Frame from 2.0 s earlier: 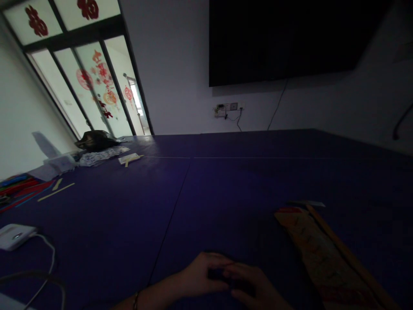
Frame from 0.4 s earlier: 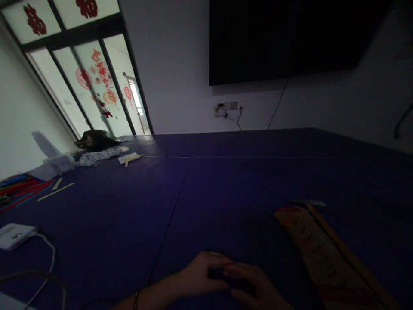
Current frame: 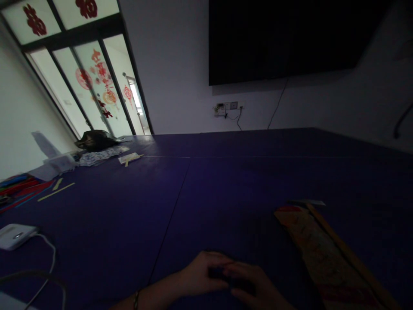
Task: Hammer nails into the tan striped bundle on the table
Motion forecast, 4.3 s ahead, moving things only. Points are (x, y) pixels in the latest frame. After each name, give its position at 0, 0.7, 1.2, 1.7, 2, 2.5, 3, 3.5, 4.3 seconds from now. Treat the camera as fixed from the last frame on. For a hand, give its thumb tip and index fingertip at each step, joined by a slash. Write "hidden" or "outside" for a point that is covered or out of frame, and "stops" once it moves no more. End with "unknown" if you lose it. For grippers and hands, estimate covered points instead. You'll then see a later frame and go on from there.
left hand: (232, 292)/(240, 278) (234, 292)/(241, 277) (233, 290)/(240, 277) (230, 272)/(242, 277) (228, 270)/(240, 276) stops

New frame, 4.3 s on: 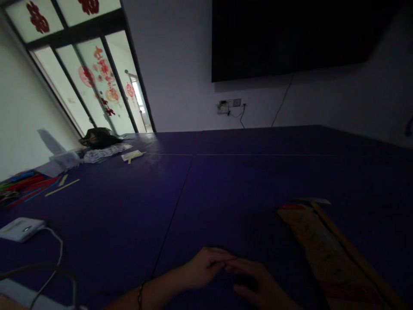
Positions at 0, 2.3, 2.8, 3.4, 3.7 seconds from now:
tan striped bundle: (323, 255) (323, 255) (298, 252) (280, 249) (245, 239)
left hand: (230, 266)/(244, 273) (231, 276)/(242, 268) (232, 276)/(243, 269) (232, 276)/(239, 268) (223, 260)/(228, 255)

